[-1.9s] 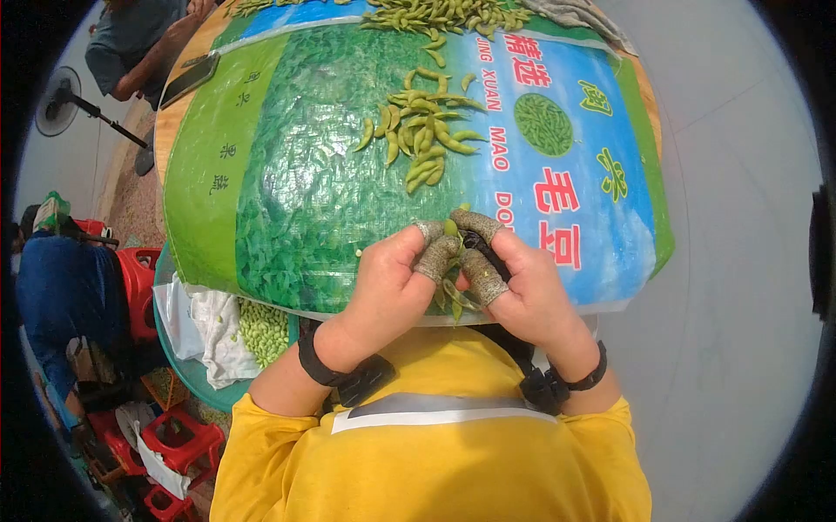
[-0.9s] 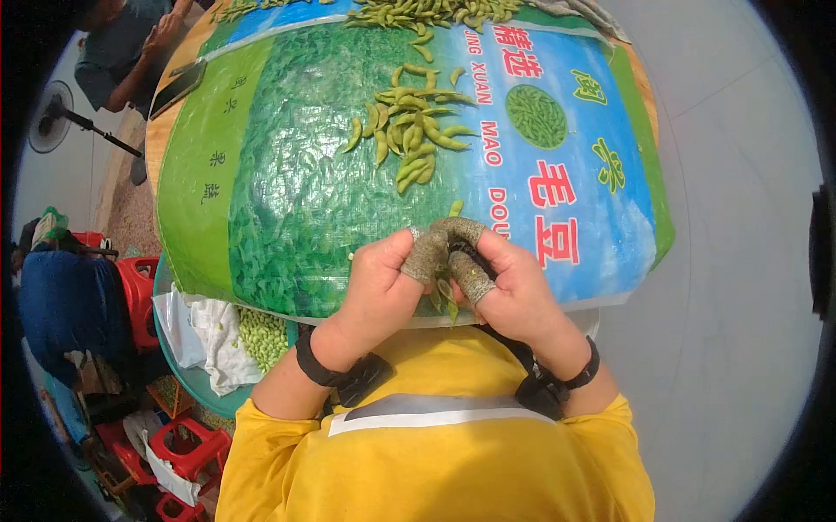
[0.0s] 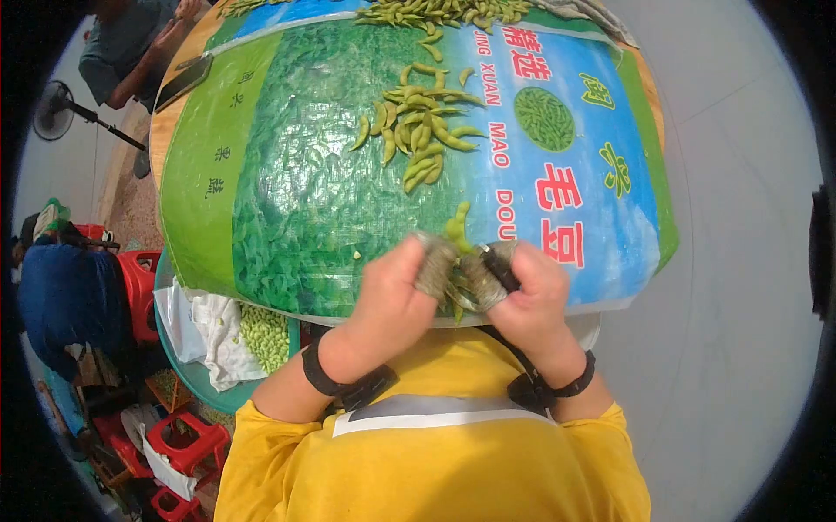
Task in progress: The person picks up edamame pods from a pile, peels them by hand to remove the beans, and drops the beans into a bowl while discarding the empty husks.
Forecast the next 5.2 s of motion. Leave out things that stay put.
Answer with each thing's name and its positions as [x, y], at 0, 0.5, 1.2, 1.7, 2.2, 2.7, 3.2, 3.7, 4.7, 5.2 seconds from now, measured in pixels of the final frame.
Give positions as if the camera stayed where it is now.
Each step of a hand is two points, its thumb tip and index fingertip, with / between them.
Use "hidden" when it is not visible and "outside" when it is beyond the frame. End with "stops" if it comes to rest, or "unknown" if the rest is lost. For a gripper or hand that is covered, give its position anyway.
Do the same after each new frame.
small black knife: [499, 270] [491, 284] [486, 242] [494, 253] [483, 247] [482, 263] [501, 263] [491, 251] [503, 245] [511, 232]
green edamame pod: [456, 235] [434, 265] hidden hidden hidden hidden hidden hidden hidden hidden
green edamame pod: hidden hidden [456, 205] [464, 230] [466, 239] [459, 257] [460, 228] [447, 232] [465, 264] [477, 246]
left hand: [429, 258]/[433, 239] [399, 219]/[414, 226] [456, 227]/[472, 219] [455, 267]/[470, 253] [452, 275]/[450, 258] [460, 281]/[445, 276] [447, 246]/[464, 251] [447, 256]/[447, 246] [455, 251]/[459, 245] [456, 240]/[464, 231]
right hand: [475, 272]/[486, 259] [480, 276]/[479, 261] [476, 255]/[483, 232] [490, 277]/[475, 238] [480, 262]/[458, 233] [482, 275]/[460, 254] [462, 280]/[477, 247] [456, 267]/[459, 252] [479, 248]/[474, 248] [488, 234]/[483, 233]

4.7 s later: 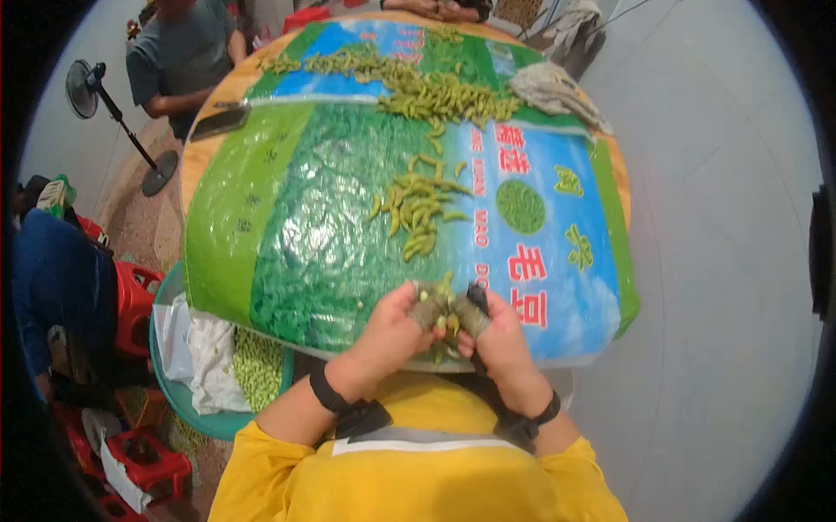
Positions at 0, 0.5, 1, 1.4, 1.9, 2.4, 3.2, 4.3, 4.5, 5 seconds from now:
small black knife: [477, 300] [484, 291] [483, 288] [461, 298] [478, 301] [478, 301] [472, 313] [450, 349] [485, 326] [471, 298]
green edamame pod: [448, 313] [457, 301] [459, 296] [444, 290] [455, 294] [457, 302] [454, 309] hidden hidden hidden
green edamame pod: hidden hidden hidden hidden hidden hidden hidden [432, 292] [436, 299] [445, 320]
left hand: [440, 303]/[444, 300] [442, 295]/[449, 291] [437, 300]/[446, 286] [427, 292]/[441, 282] [429, 297]/[427, 291] [438, 304]/[442, 315] [449, 320]/[447, 320] [419, 303]/[431, 308] [429, 309]/[436, 305] [438, 337]/[444, 325]
right hand: [459, 301]/[455, 302] [466, 292]/[463, 292] [467, 289]/[464, 289] [436, 307]/[435, 302] [450, 311]/[455, 295] [460, 308]/[453, 302] [454, 330]/[447, 319] [451, 335]/[443, 322] [449, 324]/[454, 304] [460, 308]/[449, 312]

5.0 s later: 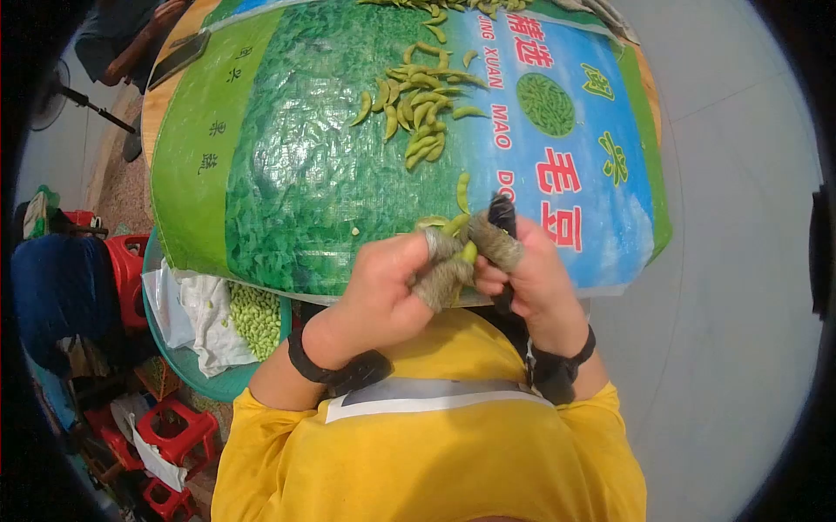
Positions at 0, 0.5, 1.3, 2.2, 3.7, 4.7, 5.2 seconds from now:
small black knife: [503, 221] [524, 253] [515, 226] [515, 218] [479, 201] [479, 208] [517, 197]
green edamame pod: [468, 252] [472, 248] [471, 274] [491, 268] hidden hidden hidden
left hand: [461, 278]/[468, 259] [456, 268]/[461, 258] [476, 296]/[485, 276] [472, 246]/[478, 235] [452, 216]/[455, 204] [449, 226]/[449, 202] [443, 219]/[450, 217]
right hand: [489, 236]/[473, 241] [477, 260]/[489, 230] [496, 224]/[483, 239] [483, 220]/[486, 217] [482, 231]/[466, 187] [477, 234]/[458, 191] [487, 199]/[495, 174]

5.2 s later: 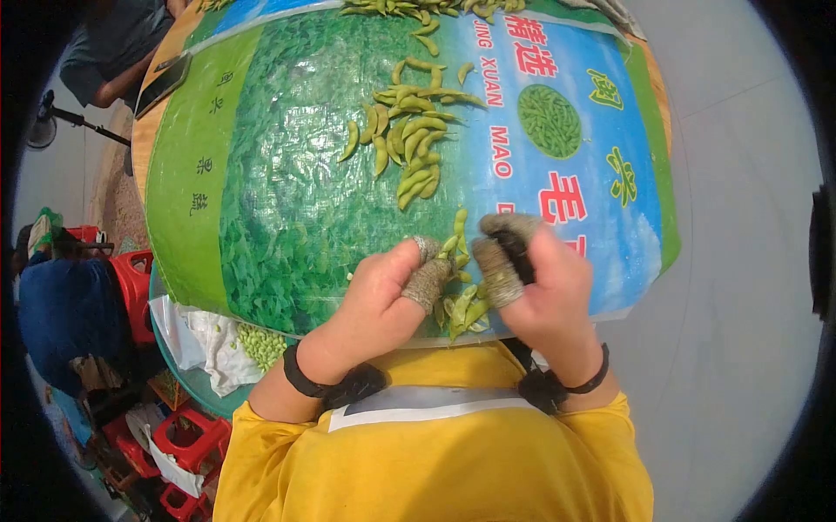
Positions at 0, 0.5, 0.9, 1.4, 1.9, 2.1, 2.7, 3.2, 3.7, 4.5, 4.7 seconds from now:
small black knife: [515, 253] [479, 270] [449, 288] [478, 253] [461, 269] [468, 255] [489, 262] [480, 275] [486, 281] [455, 262] [451, 252]
green edamame pod: [449, 245] [444, 300] hidden hidden hidden hidden hidden hidden hidden hidden hidden
left hand: [437, 273]/[445, 268] [441, 321]/[459, 313] [412, 249]/[434, 266] [422, 275]/[428, 283] [425, 273]/[428, 295] [419, 270]/[433, 285] [432, 280]/[438, 289] [425, 277]/[427, 252] [437, 285]/[441, 282] [413, 282]/[418, 292] [413, 286]/[419, 294]
right hand: [482, 257]/[490, 227] [449, 294]/[449, 273] [423, 310]/[431, 273] [447, 271]/[442, 269] [431, 287]/[445, 272] [436, 273]/[434, 277] [454, 291]/[457, 256] [450, 294]/[464, 268] [444, 293]/[460, 280] [424, 284]/[428, 272] [436, 266]/[431, 263]

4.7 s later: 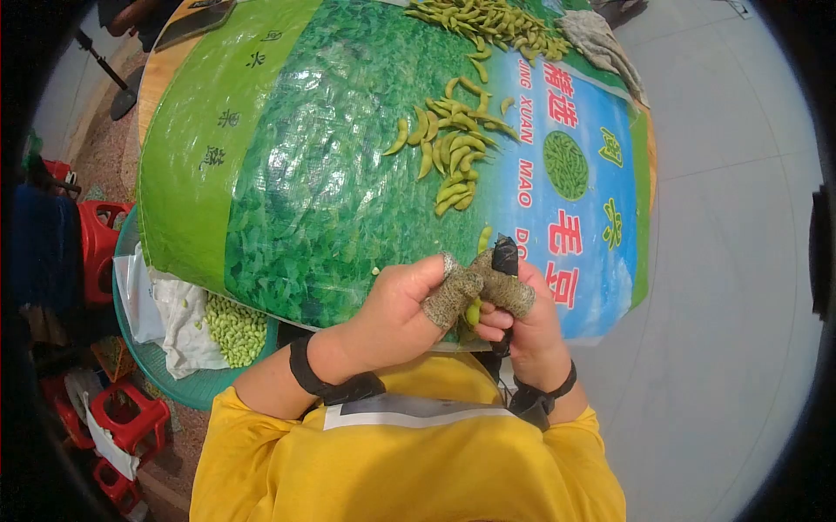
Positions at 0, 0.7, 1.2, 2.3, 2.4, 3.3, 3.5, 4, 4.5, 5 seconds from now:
small black knife: [504, 261] [511, 277] [519, 274] [527, 232] [513, 257] [501, 278] [507, 283] [492, 287] [493, 287] [502, 292]
green edamame pod: [472, 311] [461, 274] [477, 280] hidden hidden hidden hidden hidden hidden hidden
green edamame pod: hidden hidden hidden hidden hidden [462, 260] [456, 256] [469, 273] [473, 286] [472, 298]
left hand: [469, 287]/[465, 296] [445, 266]/[453, 270] [458, 283]/[466, 292] [450, 253]/[460, 244] [408, 227]/[430, 221] [451, 288]/[454, 276] [444, 283]/[447, 268] [454, 301]/[465, 280] [478, 300]/[479, 285] [463, 295]/[476, 297]
right hand: [491, 272]/[480, 269] [475, 285]/[478, 274] [493, 296]/[486, 291] [504, 246]/[507, 234] [494, 268]/[498, 250] [491, 292]/[487, 263] [501, 296]/[499, 258] [491, 312]/[471, 273] [500, 298]/[472, 271] [512, 298]/[480, 279]

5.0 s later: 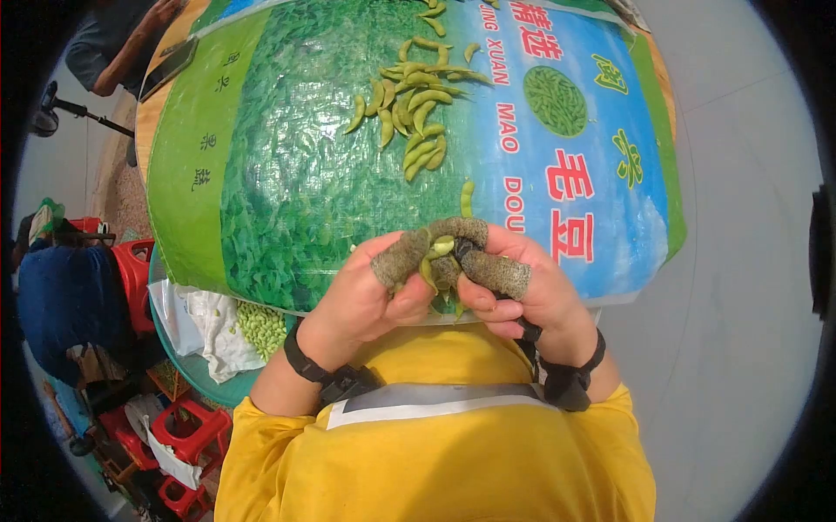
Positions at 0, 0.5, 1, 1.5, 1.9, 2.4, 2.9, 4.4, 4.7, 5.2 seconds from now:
small black knife: [465, 249] [468, 250] [507, 216] [469, 222] [524, 211] [512, 245] [502, 239] [453, 145] [506, 200] [498, 223]
green edamame pod: [432, 261] [424, 235] [417, 212] [441, 261] [476, 233] [466, 235] [469, 244] hidden hidden hidden
green edamame pod: hidden hidden [433, 158] [433, 158] [433, 158] [433, 158] [433, 158] [424, 150] [465, 215] [456, 219]
left hand: [423, 259]/[441, 260] [447, 240]/[459, 242] [412, 234]/[431, 224] [422, 257]/[436, 217] [412, 239]/[420, 230] [446, 256]/[436, 247] [459, 275]/[455, 272] [371, 233]/[401, 232] [441, 239]/[446, 212] [447, 255]/[459, 233]
right hand: [476, 256]/[439, 239] [459, 269]/[443, 228] [488, 238]/[484, 202] [453, 238]/[442, 243] [496, 219]/[493, 219] [474, 251]/[483, 227] [475, 262]/[465, 254] [435, 163]/[463, 141] [473, 227]/[486, 216] [479, 246]/[474, 218]

